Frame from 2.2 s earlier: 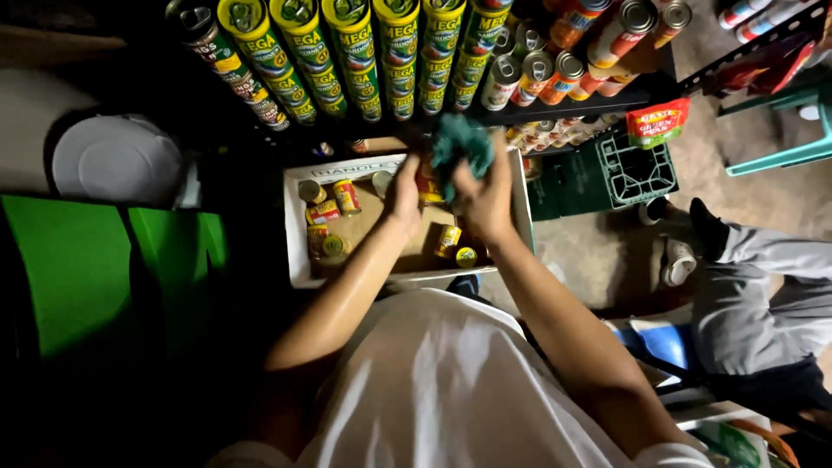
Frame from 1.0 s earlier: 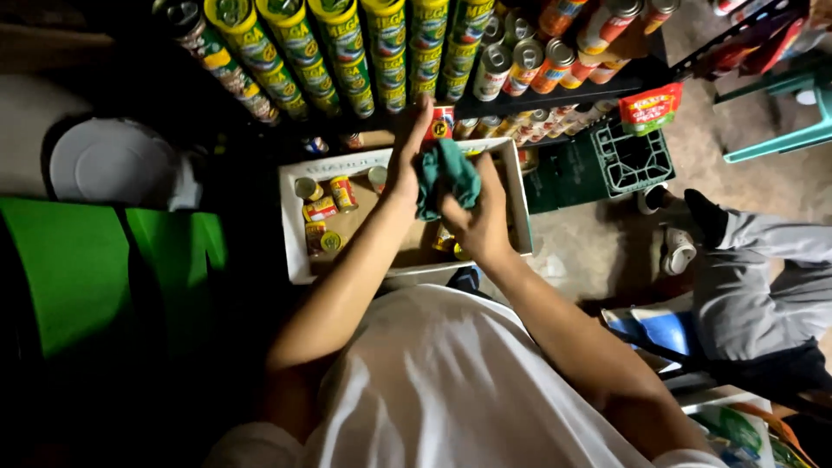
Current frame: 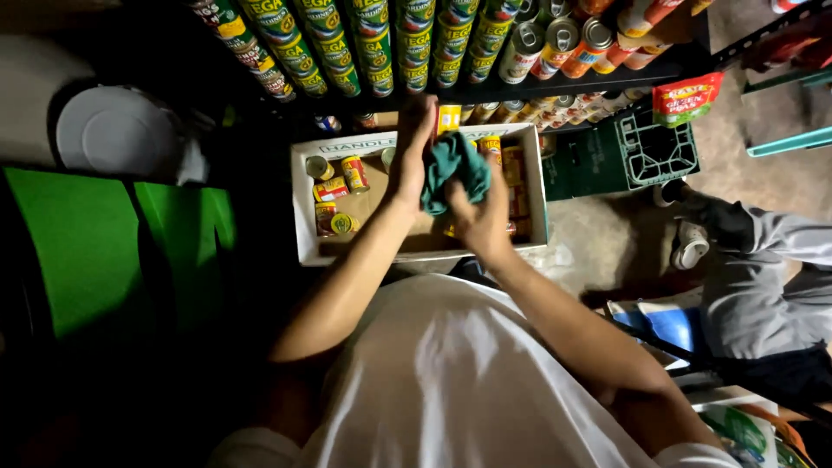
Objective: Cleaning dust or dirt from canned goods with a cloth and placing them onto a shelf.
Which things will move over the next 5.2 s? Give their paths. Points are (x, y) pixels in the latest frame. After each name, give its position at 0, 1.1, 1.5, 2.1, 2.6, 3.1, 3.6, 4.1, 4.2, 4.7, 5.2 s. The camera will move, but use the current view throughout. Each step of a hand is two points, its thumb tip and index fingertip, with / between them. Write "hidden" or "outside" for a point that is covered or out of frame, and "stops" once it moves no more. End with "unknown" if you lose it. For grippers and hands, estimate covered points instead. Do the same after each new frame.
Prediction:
green cloth: (454, 169) (505, 137) (474, 186) (478, 166) (500, 154) (474, 191) (477, 171) (469, 171) (460, 181) (462, 193) (437, 200)
red and yellow sardine can: (447, 122) (462, 175) (442, 118) (445, 136) (449, 144) (454, 137) (445, 177) (444, 194) (436, 195) (421, 180) (430, 181)
left hand: (429, 100)/(434, 92) (450, 122)/(471, 127) (409, 99)/(439, 94) (437, 137)/(434, 136) (445, 144)/(440, 139) (454, 140)/(436, 121) (452, 199)/(450, 165) (431, 213)/(443, 187) (429, 211)/(441, 196) (436, 205)/(427, 164) (441, 199)/(416, 171)
right hand: (449, 180)/(462, 154) (502, 133)/(510, 123) (472, 188)/(485, 165) (477, 186)/(489, 156) (484, 171)/(494, 161) (470, 183)/(485, 178) (464, 194)/(483, 182) (459, 194)/(476, 187) (451, 204)/(468, 195) (448, 218)/(465, 199) (456, 211)/(459, 197)

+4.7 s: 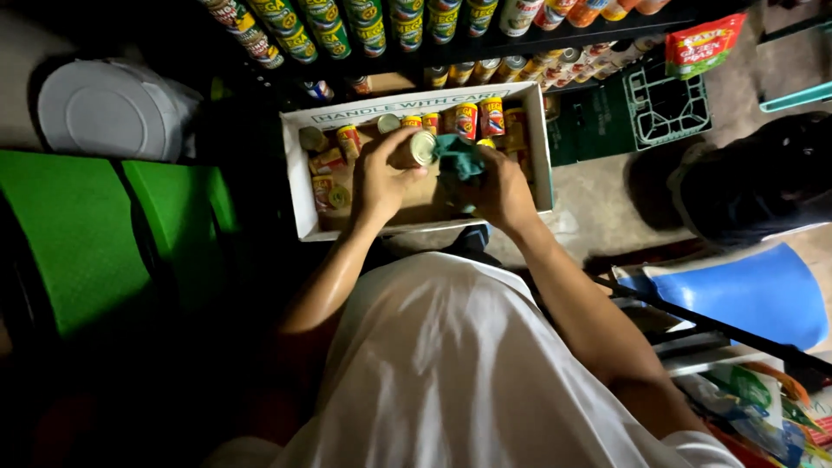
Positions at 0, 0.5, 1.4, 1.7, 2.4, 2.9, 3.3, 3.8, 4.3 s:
green cloth: (459, 162) (423, 166) stops
red and yellow sardine can: (415, 149) (425, 150) (491, 132) (567, 1) hidden hidden hidden hidden hidden
left hand: (432, 175)/(421, 132) (437, 169)/(410, 139) (478, 154)/(457, 126) (522, 20)/outside unknown
right hand: (444, 189)/(462, 169) (453, 182)/(456, 166) (473, 155)/(484, 131) (522, 28)/outside unknown

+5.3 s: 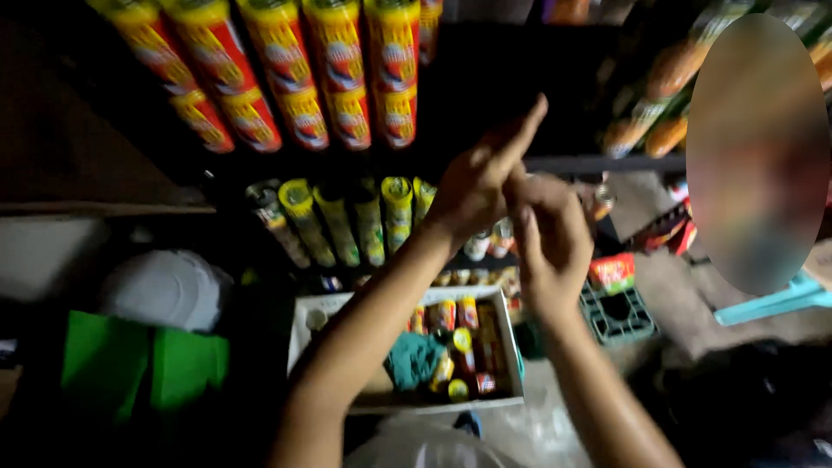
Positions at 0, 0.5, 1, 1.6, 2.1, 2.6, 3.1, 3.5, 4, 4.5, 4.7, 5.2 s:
green cloth: (413, 360) (413, 360) (412, 340) (444, 351) (437, 326) (443, 306) (444, 304) (435, 306) (412, 314) (421, 322) (428, 312) (444, 300)
red and yellow sardine can: (335, 375) (335, 375) (309, 343) (362, 352) (396, 348) (429, 345) (427, 341) (420, 344) (423, 320) (425, 298) (414, 337) (424, 332)
left hand: (528, 194)/(535, 111) (366, 374)/(369, 358) (337, 367)/(339, 354) (362, 361)/(361, 335) (426, 324)/(434, 321) (422, 324)/(435, 323) (420, 324)/(438, 321) (419, 320)/(430, 318) (408, 317)/(421, 316) (413, 312)/(423, 314) (415, 316)/(431, 316) (408, 313)/(423, 311)
right hand: (522, 213)/(519, 190) (437, 378)/(436, 370) (390, 374)/(395, 362) (455, 330)/(453, 328) (435, 343)/(449, 320) (433, 322)/(445, 311) (433, 320)/(443, 306) (426, 328)/(442, 311) (405, 334)/(425, 329) (418, 336)/(439, 313) (426, 333)/(435, 311) (438, 328)/(445, 305)

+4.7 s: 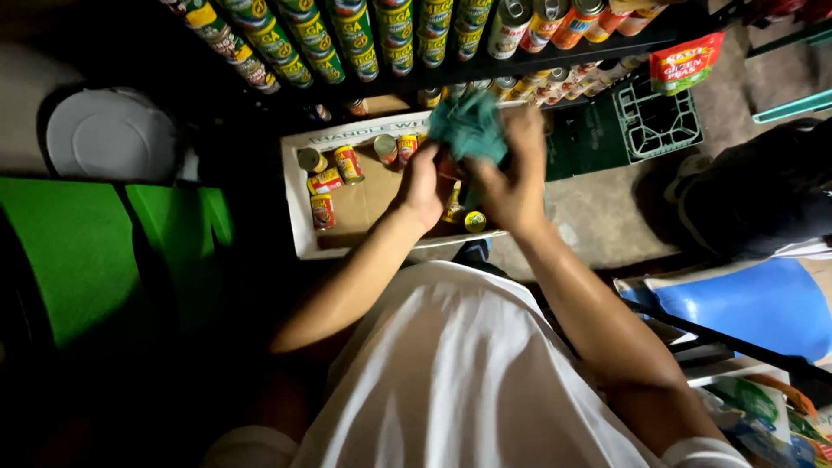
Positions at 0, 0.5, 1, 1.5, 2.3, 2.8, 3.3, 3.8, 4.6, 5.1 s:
green cloth: (468, 127) (489, 109) (483, 104) (453, 142) (477, 125) (494, 135) (488, 124) (493, 133) (500, 153) (491, 149)
red and yellow sardine can: (449, 162) (458, 157) (445, 153) (429, 125) (430, 114) (434, 122) (443, 135) (456, 145) (464, 154) (456, 158)
left hand: (442, 139)/(461, 138) (432, 136)/(447, 134) (427, 126)/(444, 128) (407, 117)/(428, 122) (420, 122)/(425, 125) (441, 154)/(436, 91) (459, 149)/(473, 97) (477, 163)/(481, 128) (465, 159)/(486, 127) (447, 167)/(472, 137)
right hand: (467, 155)/(482, 124) (481, 149)/(495, 116) (461, 136)/(490, 100) (453, 169)/(465, 165) (462, 156)/(474, 162) (492, 178)/(492, 166) (485, 174)/(489, 159) (485, 168)/(490, 160) (482, 185)/(499, 171) (482, 184)/(493, 172)

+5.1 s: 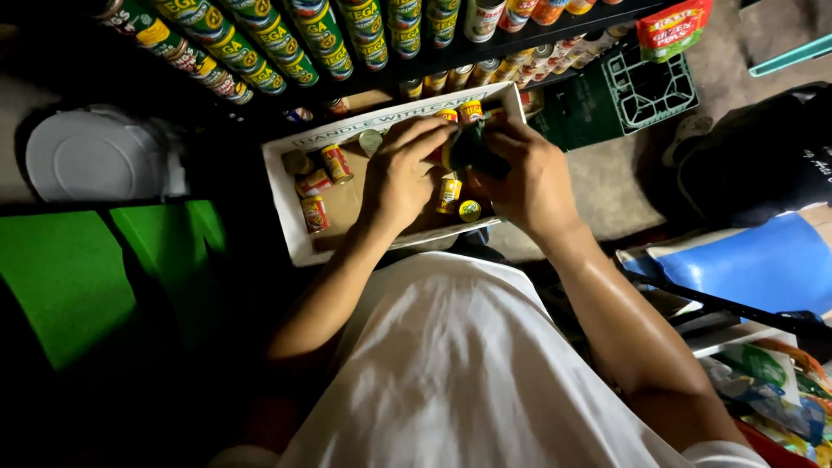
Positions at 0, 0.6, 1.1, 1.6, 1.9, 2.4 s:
green cloth: (476, 147) (405, 210) stops
red and yellow sardine can: (445, 149) (389, 142) (404, 171) (449, 139) outside hidden
left hand: (436, 160)/(459, 127) (396, 144)/(370, 108) (380, 148)/(419, 147) (417, 129)/(433, 122) outside outside
right hand: (472, 175)/(483, 163) (446, 207)/(451, 157) (445, 198)/(440, 166) (448, 191)/(460, 140) (464, 76)/outside outside

